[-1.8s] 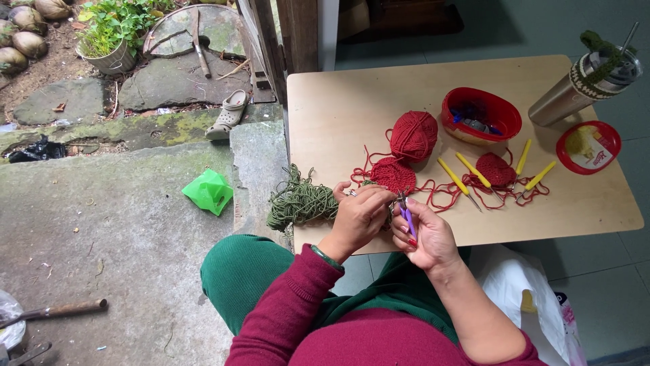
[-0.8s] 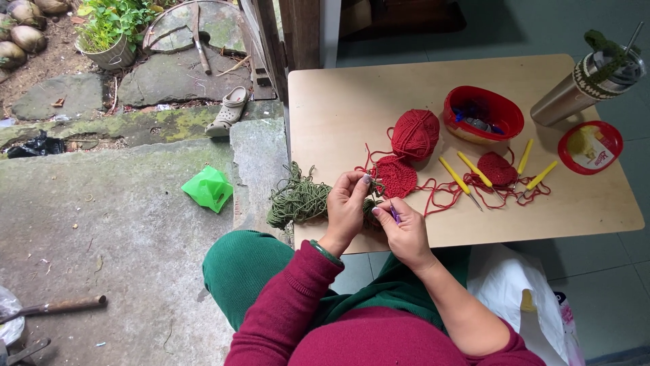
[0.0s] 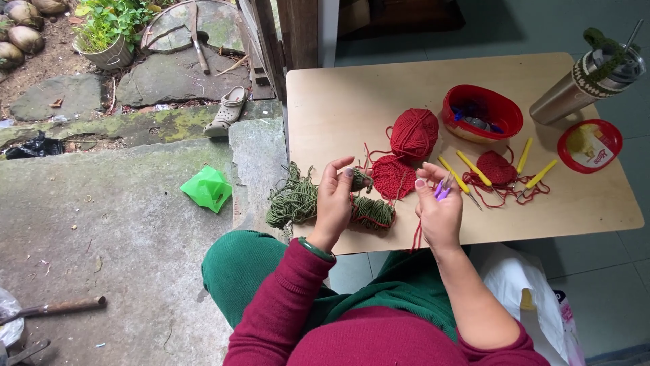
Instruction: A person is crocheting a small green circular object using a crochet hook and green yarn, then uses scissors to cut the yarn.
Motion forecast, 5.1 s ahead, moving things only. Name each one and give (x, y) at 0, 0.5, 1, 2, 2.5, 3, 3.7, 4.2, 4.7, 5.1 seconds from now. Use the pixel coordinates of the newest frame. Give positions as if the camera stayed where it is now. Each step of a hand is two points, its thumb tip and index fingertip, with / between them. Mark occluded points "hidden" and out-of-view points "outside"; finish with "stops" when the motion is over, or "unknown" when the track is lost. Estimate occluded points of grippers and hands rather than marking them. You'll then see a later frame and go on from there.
small green crocheted piece with loop: (360, 180) (380, 202) (384, 210) (385, 210) (406, 186) (396, 178) (396, 178) (402, 187) (404, 189) (392, 181)
purple thread snips: (443, 188) (417, 193) (427, 200) (414, 216) (425, 226) (411, 235) (415, 236) (423, 218) (423, 215) (458, 211)
left hand: (348, 170)/(352, 158) (375, 193)/(377, 166) (385, 211)/(381, 173) (380, 194)/(385, 197) (386, 204)/(395, 194) (383, 200)/(384, 180) (385, 204)/(382, 183) (389, 213)/(380, 183) (398, 215)/(387, 176) (385, 200)/(369, 165)
right hand: (420, 180)/(426, 169) (390, 189)/(390, 190) (402, 191)/(401, 199) (398, 202)/(396, 204) (407, 207)/(405, 203) (394, 215)/(395, 208) (398, 213)/(397, 207) (408, 200)/(407, 196) (407, 200)/(405, 199) (433, 197)/(452, 178)

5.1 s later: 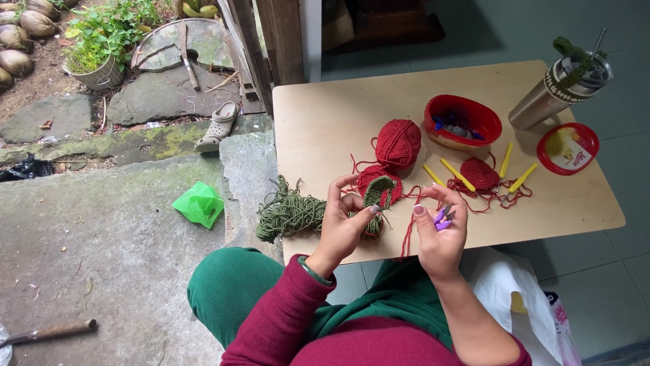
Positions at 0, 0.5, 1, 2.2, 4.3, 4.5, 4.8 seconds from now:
small green crocheted piece with loop: (379, 191) (381, 198) (377, 206) (375, 196) (309, 161) (325, 162) (336, 175)
purple thread snips: (443, 218) (441, 203) (430, 216) (426, 200) hidden hidden (375, 162)
left hand: (373, 209)/(356, 176) (371, 203)/(373, 178) (362, 220)/(373, 199) (358, 201)/(360, 181) (288, 165)/(296, 164) (303, 166)/(307, 166) (314, 174)/(317, 172)
right hand: (418, 206)/(436, 186) (413, 207)/(412, 200) (402, 213)/(400, 202) (402, 205)/(397, 191) unknown

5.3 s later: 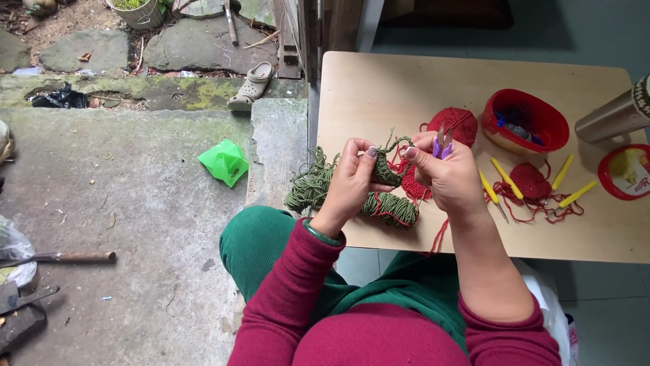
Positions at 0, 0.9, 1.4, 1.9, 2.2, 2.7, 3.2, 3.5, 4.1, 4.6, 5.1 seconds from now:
small green crocheted piece with loop: (388, 165) (394, 152) (385, 149) (387, 150) (386, 149) (377, 146) (391, 166) (396, 172) stops
purple thread snips: (442, 145) (458, 138) (460, 134) (461, 139) (447, 146) (447, 152) (433, 167) (442, 168) (436, 173) (439, 172) (442, 173)
left hand: (370, 150)/(373, 150) (381, 159)/(367, 128) (369, 151)/(351, 122) (368, 150)/(354, 126) (370, 151)/(355, 127) (373, 159)/(354, 125) (403, 174)/(392, 156) (379, 165)/(378, 147) (363, 155)/(370, 134) (350, 152)/(371, 133) (349, 152)/(372, 133)
right hand: (410, 146)/(414, 150) (433, 138)/(426, 143) (424, 137)/(424, 126) (424, 143)/(421, 124) (408, 153)/(414, 127) (419, 147)/(420, 133) (401, 174)/(406, 162) (409, 171)/(408, 158) (412, 171)/(409, 163) (414, 168)/(412, 161) (416, 169)/(414, 159)

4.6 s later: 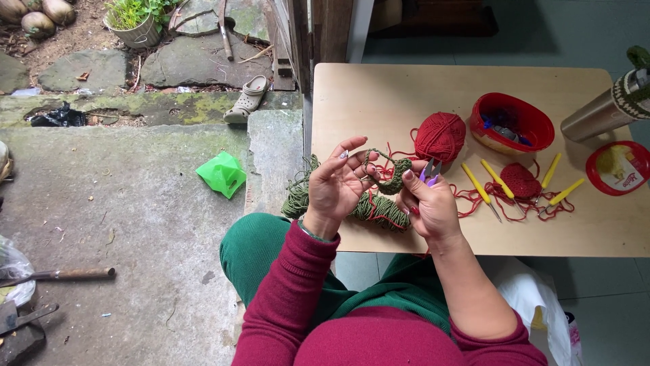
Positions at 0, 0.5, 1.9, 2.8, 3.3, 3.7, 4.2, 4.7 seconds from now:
small green crocheted piece with loop: (391, 174) (393, 173) (395, 187) (399, 190) (394, 182) (395, 178) (372, 135) (377, 124)
purple thread snips: (430, 174) (432, 175) (429, 186) (438, 188) (429, 190) (440, 190) (459, 171) (488, 209)
left hand: (343, 158)/(362, 138) (342, 158)/(363, 139) (382, 173)/(386, 173) (390, 185)/(386, 180) (385, 173)/(378, 155) (382, 170)/(376, 142) (356, 142)/(355, 134) (361, 125)/(360, 116)
right hand: (406, 171)/(404, 164) (407, 171)/(405, 162) (405, 180)/(399, 171) (410, 178)/(402, 172) (396, 190)/(397, 181) (405, 185)/(418, 161) (444, 168)/(453, 155) (483, 219)/(499, 193)

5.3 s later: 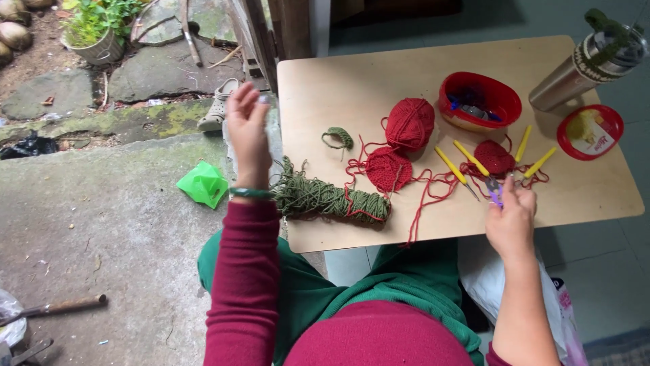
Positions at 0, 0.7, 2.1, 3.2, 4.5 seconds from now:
purple thread snips: (495, 192) (565, 187) stops
green yarn skein: (327, 199) (327, 199) (325, 200) (322, 202) (343, 200)
yellow crochet hook: (455, 171) (455, 171) (471, 163) (430, 205) hidden
left hand: (265, 103)/(251, 84) (235, 126)/(226, 110) (368, 231)/(369, 190) (353, 212)/(369, 198) (403, 196)/(417, 182)
right hand: (494, 203)/(511, 177) (559, 198)/(573, 187) (485, 179)/(479, 170) (419, 212)/(416, 214) unknown

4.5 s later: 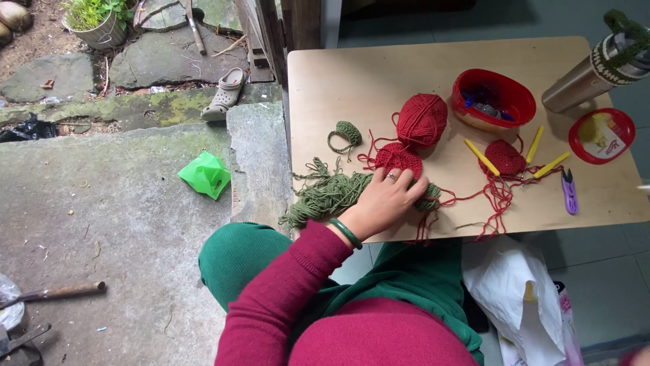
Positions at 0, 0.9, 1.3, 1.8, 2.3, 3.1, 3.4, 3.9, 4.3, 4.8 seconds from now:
yellow crochet hook: hidden (431, 171) (416, 179) (425, 178) (419, 212) (519, 196) outside (504, 171) (454, 157) (454, 157)
left hand: (409, 194)/(424, 180) (366, 165)/(369, 162) (375, 173)/(388, 160) (356, 168)/(356, 131) (359, 170)/(364, 134) (368, 184)/(364, 139) (373, 176)/(374, 144) (364, 186)/(365, 151) (360, 174)/(363, 152) (325, 184)/(332, 160)

